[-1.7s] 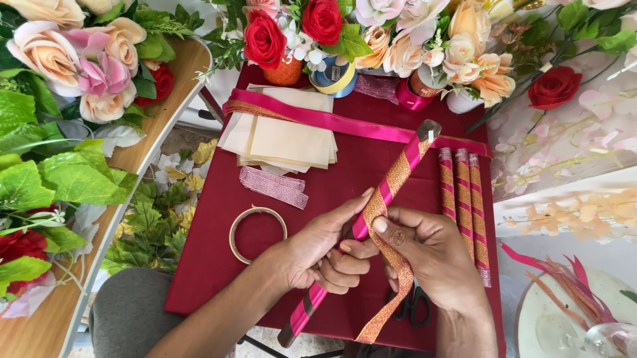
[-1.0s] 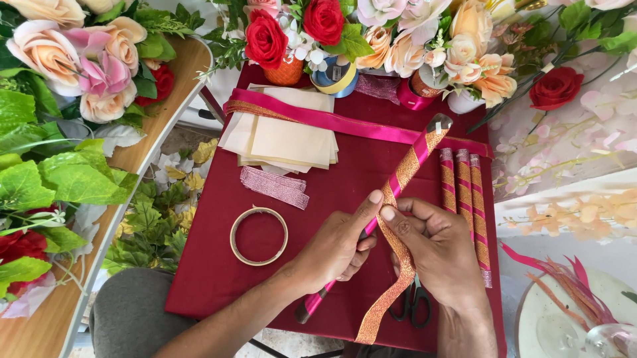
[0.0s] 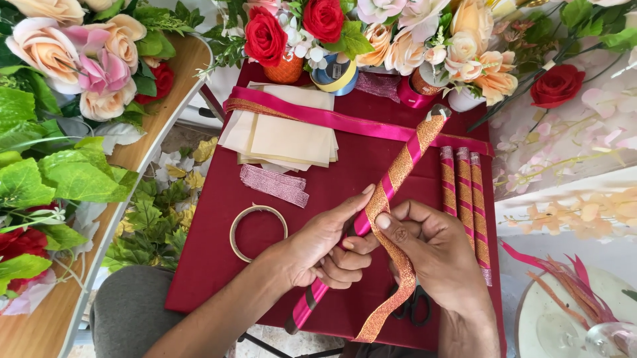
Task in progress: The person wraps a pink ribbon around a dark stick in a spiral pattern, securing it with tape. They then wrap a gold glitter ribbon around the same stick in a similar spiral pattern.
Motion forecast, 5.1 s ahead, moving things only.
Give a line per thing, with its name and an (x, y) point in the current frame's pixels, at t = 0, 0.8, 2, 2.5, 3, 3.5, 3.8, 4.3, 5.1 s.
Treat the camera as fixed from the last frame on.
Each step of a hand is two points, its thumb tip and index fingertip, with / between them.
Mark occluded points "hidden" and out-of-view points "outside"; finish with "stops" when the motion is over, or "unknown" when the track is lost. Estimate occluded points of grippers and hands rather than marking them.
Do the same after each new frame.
dark stick wrapped in pink ribbon: (366, 218) (380, 205) (372, 208) (373, 206) (375, 204) (365, 198) (368, 201) (372, 206) (380, 194)
gold glitter ribbon: (377, 211) (387, 203) (377, 206) (377, 202) (382, 198) (372, 196) (373, 198) (373, 203) (382, 195)
left hand: (371, 189)/(346, 242) (378, 189)/(365, 247) (369, 186)/(345, 240) (372, 185)/(357, 244) (373, 188)/(356, 240) (361, 175)/(347, 229) (364, 179)/(349, 233) (367, 187)/(347, 240) (371, 186)/(355, 239)
right hand: (380, 219)/(382, 235) (384, 210)/(369, 214) (379, 218)/(380, 231) (378, 213)/(366, 215) (377, 210)/(364, 208) (375, 210)/(373, 225) (375, 212)/(373, 224) (374, 221)/(363, 217) (378, 211)/(368, 208)

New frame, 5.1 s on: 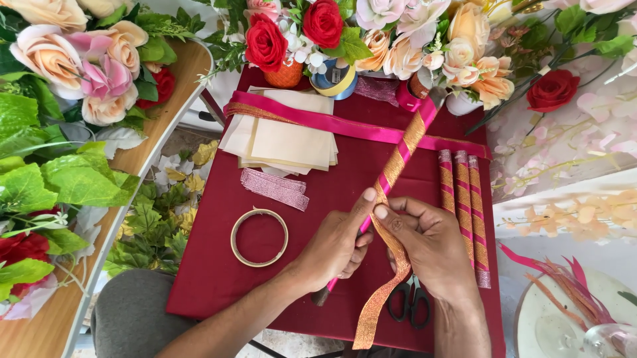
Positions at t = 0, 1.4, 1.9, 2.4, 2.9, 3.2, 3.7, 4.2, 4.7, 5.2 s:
dark stick wrapped in pink ribbon: (379, 196) (389, 186) (374, 181) (381, 184) (380, 188) (382, 185) (384, 183) (381, 173) (390, 175) (391, 176)
gold glitter ribbon: (381, 197) (384, 193) (374, 190) (374, 194) (373, 197) (376, 195) (381, 189) (375, 187) (385, 183) (386, 182)
left hand: (371, 188)/(355, 241) (374, 189)/(361, 242) (362, 180)/(348, 231) (363, 184)/(346, 236) (363, 189)/(342, 238) (368, 185)/(354, 240) (371, 189)/(352, 237) (362, 182)/(347, 233) (365, 189)/(344, 241) (366, 191)/(344, 243)
right hand: (377, 213)/(368, 210) (382, 209)/(371, 206) (376, 209)/(371, 215) (374, 214)/(372, 224) (372, 216)/(361, 219) (375, 212)/(366, 214) (376, 207)/(367, 207) (374, 212)/(370, 223) (373, 220)/(378, 232) (371, 223)/(361, 219)

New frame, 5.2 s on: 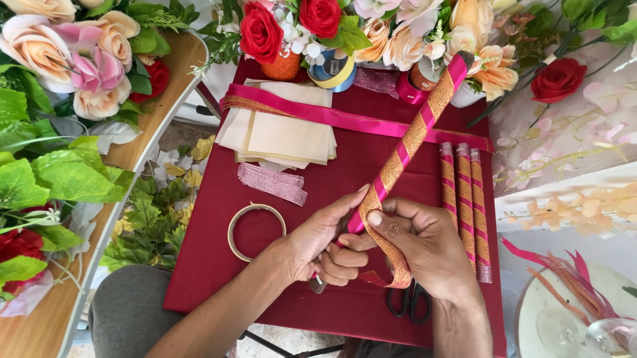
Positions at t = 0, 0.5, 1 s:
dark stick wrapped in pink ribbon: (391, 171) (404, 165) (401, 164)
gold glitter ribbon: (386, 177) (400, 172) (397, 171)
left hand: (365, 187)/(343, 240) (376, 186)/(363, 242) (372, 185)/(355, 239)
right hand: (371, 219)/(360, 215) (382, 206)/(386, 219) (378, 205)/(380, 216)

